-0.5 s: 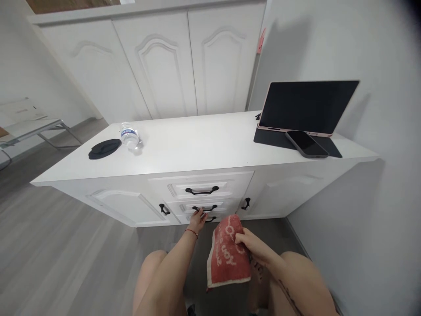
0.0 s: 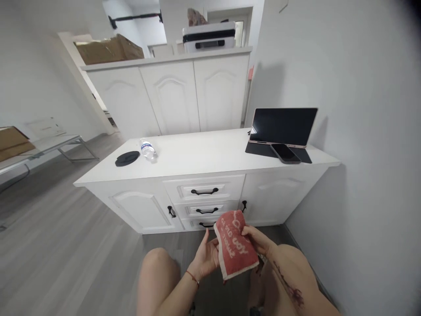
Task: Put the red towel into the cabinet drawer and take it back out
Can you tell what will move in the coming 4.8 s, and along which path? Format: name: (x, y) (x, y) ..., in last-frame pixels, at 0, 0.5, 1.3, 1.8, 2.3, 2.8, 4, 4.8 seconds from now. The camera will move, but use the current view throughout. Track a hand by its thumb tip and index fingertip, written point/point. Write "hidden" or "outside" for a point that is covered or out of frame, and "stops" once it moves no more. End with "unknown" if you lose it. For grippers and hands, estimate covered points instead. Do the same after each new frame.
red towel with white lettering: hidden outside (234, 297) (234, 265) hidden hidden (180, 216) (185, 197)
white drawer with black handle: (205, 189) (205, 189) (205, 189) (205, 189) (204, 192) (205, 212) (207, 241) (207, 240)
left hand: (214, 229)/(226, 236) outside/(194, 298) (191, 282)/(191, 268) (199, 195)/(196, 195) (200, 193)/(196, 197) (198, 214)/(194, 221) (196, 245)/(195, 252) (196, 245)/(195, 253)

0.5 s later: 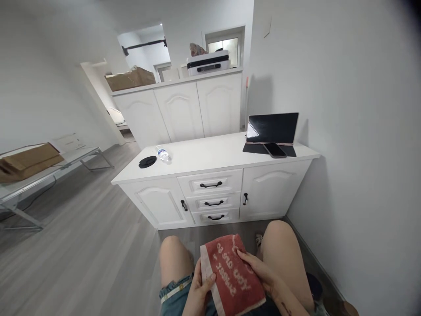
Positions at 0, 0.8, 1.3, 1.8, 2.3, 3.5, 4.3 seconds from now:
red towel with white lettering: (232, 275) (236, 252) (236, 231) hidden hidden (194, 204) (195, 191)
white drawer with black handle: (210, 183) (210, 183) (210, 183) (211, 185) (213, 199) (215, 219) (215, 219)
left hand: (213, 272)/(207, 255) (205, 245)/(204, 240) (207, 187)/(205, 187) (208, 186)/(205, 189) (207, 200)/(205, 206) (207, 220)/(207, 227) (207, 220)/(207, 228)
right hand: (234, 252)/(230, 256) (239, 239)/(232, 241) (244, 219)/(232, 223) unknown

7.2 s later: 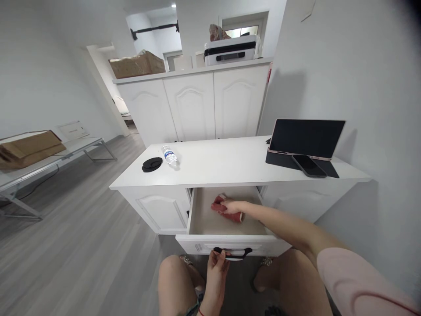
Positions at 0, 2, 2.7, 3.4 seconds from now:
red towel with white lettering: (226, 209) (212, 217) (264, 220) (240, 236)
white drawer with black handle: (232, 247) (230, 221) stops
left hand: (223, 251)/(220, 258) (224, 234)/(220, 229) (223, 224)/(219, 228) (224, 228)/(219, 230)
right hand: (224, 215)/(222, 211) (208, 235)/(201, 231) (263, 233)/(252, 225) (238, 231)/(243, 227)

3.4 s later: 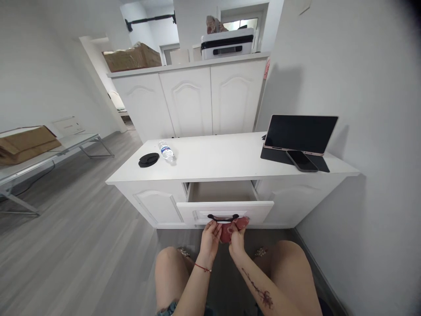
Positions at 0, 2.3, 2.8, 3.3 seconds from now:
red towel with white lettering: (234, 228) hidden (247, 256) (248, 292)
white drawer with black handle: (224, 213) (221, 194) stops
left hand: (218, 221)/(213, 223) (220, 196)/(217, 199) (220, 195)/(219, 199) (223, 278)/(233, 277)

